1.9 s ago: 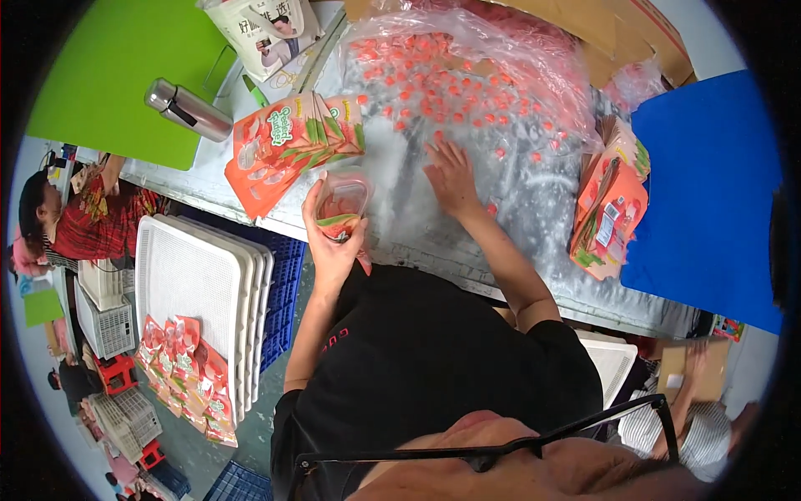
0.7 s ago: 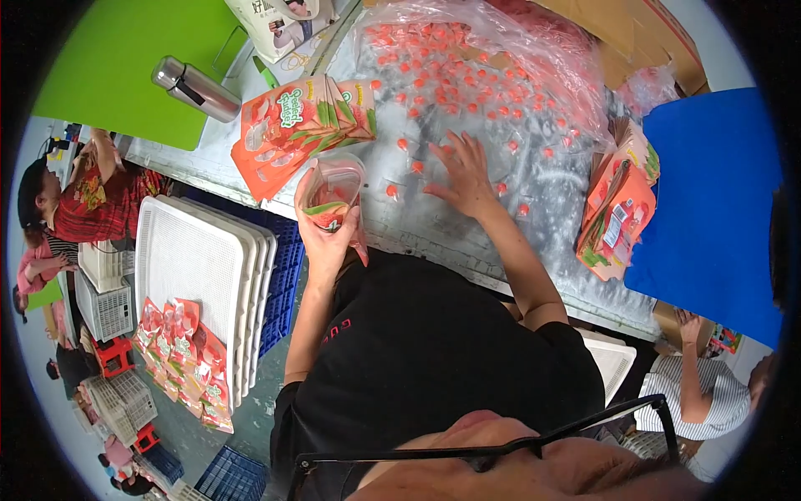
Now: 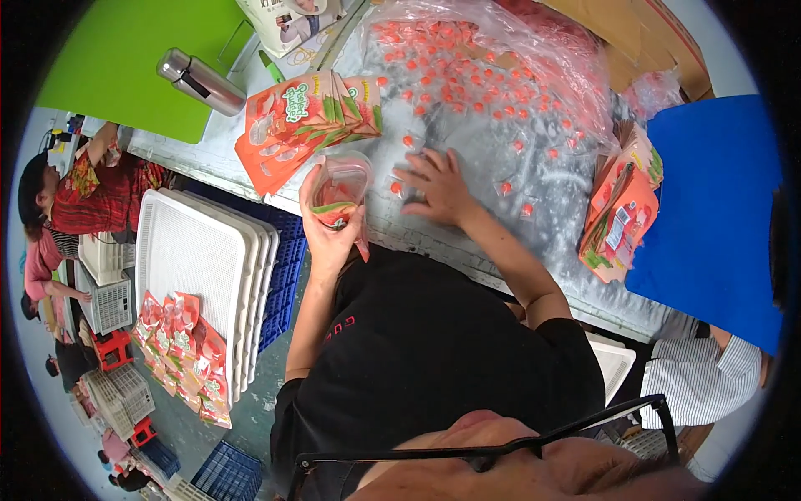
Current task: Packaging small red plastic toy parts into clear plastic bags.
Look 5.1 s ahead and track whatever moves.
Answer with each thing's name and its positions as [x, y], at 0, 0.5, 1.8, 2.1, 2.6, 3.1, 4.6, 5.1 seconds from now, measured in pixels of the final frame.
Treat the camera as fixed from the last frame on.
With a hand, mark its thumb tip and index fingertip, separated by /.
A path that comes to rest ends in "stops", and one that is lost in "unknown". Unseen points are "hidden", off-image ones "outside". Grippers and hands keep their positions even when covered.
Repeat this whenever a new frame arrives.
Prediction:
red printed stand-up pouch: [339, 195] [370, 212] [385, 197] [369, 195] [375, 220] [385, 217] [364, 224] [357, 228]
handful of wrapped red pieces: [414, 187] [434, 184] [390, 180] [373, 191] hidden hidden hidden hidden
left hand: [361, 210]/[316, 170] [389, 227]/[344, 180] [417, 215]/[368, 157] [412, 218]/[333, 172] [392, 227]/[396, 187] [397, 218]/[391, 185] [352, 188]/[353, 177] [332, 196]/[349, 186]
right hand: [406, 206]/[401, 174] [417, 186]/[419, 177] [379, 188]/[381, 156] [398, 209]/[387, 194] [401, 241]/[392, 229] [415, 230]/[397, 222] [403, 161]/[399, 155] [381, 170]/[375, 165]

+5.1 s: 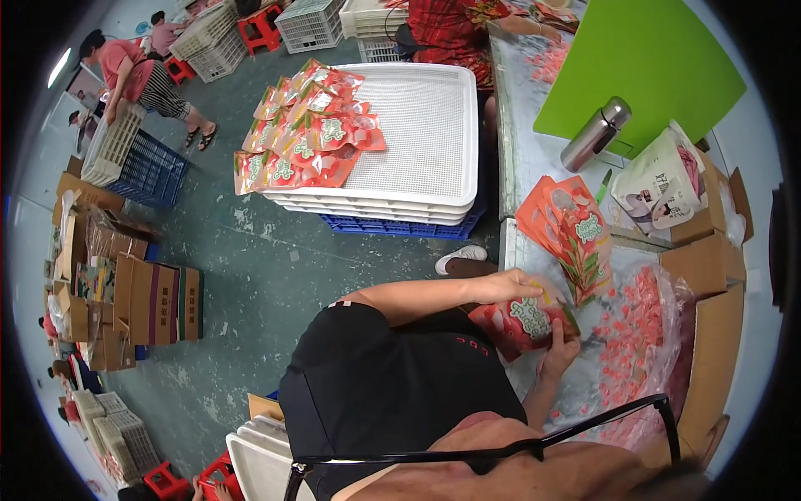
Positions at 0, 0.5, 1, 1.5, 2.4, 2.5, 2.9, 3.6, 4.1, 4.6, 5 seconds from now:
red printed stand-up pouch: [524, 322] [470, 166] [330, 149] [333, 163] stops
red printed stand-up pouch: [583, 220] [583, 220] [583, 220] [586, 224] [552, 291] [547, 298] [548, 302] [521, 313] [516, 311] [519, 302] [517, 298]
handful of wrapped red pieces: hidden hidden hidden hidden hidden hidden hidden [616, 340] [583, 347] [559, 348] [561, 352]
left hand: [540, 292]/[546, 301] [423, 138]/[441, 143] [383, 132]/[376, 110] [570, 224]/[567, 213] [558, 305]/[549, 299] [560, 304]/[547, 302] [549, 343]/[538, 336] [512, 323]/[545, 305] [510, 318]/[541, 302] [513, 313]/[544, 290] [511, 309]/[540, 286]
right hand: [557, 320]/[560, 313] [573, 308]/[572, 297] [559, 348]/[556, 345] [561, 372]/[560, 366] [542, 329]/[559, 325] [525, 335]/[539, 331] [498, 337]/[514, 323] [570, 317]/[585, 315] [562, 327]/[586, 322] [589, 366]/[597, 355] [555, 346]/[568, 340]

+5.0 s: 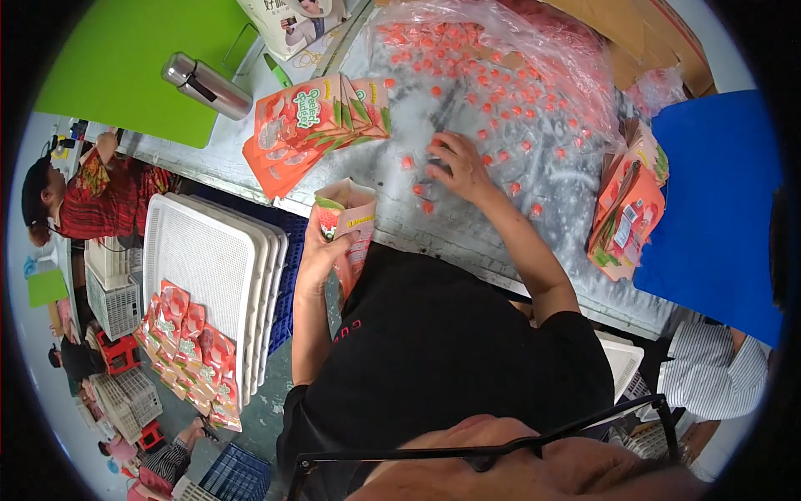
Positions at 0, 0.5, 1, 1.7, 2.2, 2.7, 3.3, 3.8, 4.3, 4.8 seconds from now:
red printed stand-up pouch: [344, 228] [346, 226] [340, 225] [361, 206] [380, 210] [392, 201] [370, 201] [363, 203] [391, 200] [396, 199]
handful of wrapped red pieces: [428, 179] [430, 180] [430, 181] [438, 169] [396, 195] hidden hidden hidden hidden hidden
handful of wrapped red pieces: hidden hidden hidden hidden hidden [490, 114] [462, 170] [454, 163] [445, 179] [420, 182]
left hand: [354, 238]/[340, 194] [355, 235]/[341, 193] [351, 234]/[335, 193] [372, 223]/[362, 174] [399, 223]/[373, 167] [401, 223]/[374, 170] [382, 222]/[355, 170] [376, 222]/[348, 175] [400, 224]/[371, 169] [413, 220]/[389, 166]
right hand: [435, 166]/[432, 149] [455, 180]/[460, 155] [433, 180]/[434, 160] [413, 181]/[420, 171] [388, 196]/[384, 187] [458, 127]/[470, 105] [489, 156]/[483, 134] [451, 168]/[456, 140] [432, 177]/[439, 169] [419, 172]/[418, 166]

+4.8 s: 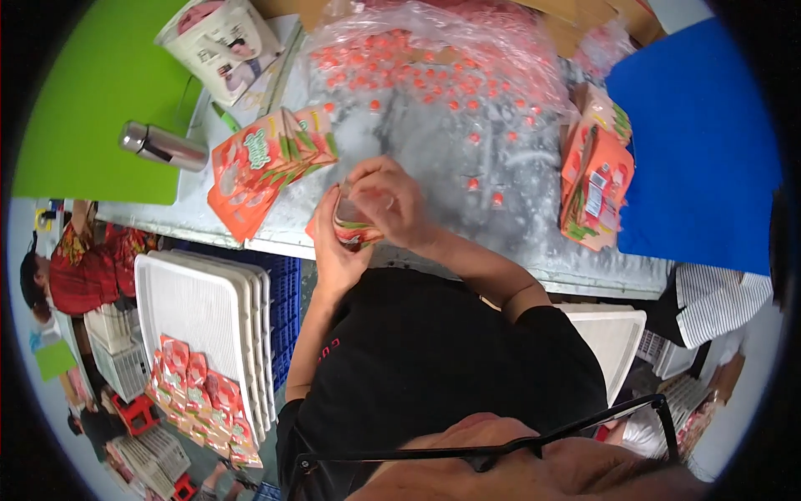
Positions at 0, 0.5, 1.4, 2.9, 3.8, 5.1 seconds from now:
red printed stand-up pouch: [353, 219] [351, 217] [337, 224] [374, 212] [353, 241] [348, 233]
handful of wrapped red pieces: [483, 179] [490, 172] [433, 188] [399, 173] hidden hidden
left hand: [374, 236]/[339, 189] [365, 234]/[329, 191] [350, 240]/[314, 196] [385, 231]/[348, 188] [369, 245]/[331, 182] [333, 223]/[327, 201]
right hand: [361, 191]/[360, 185] [449, 188]/[464, 151] [479, 152]/[473, 138] [396, 164]/[384, 149] [380, 233]/[365, 234] [369, 196]/[365, 188]

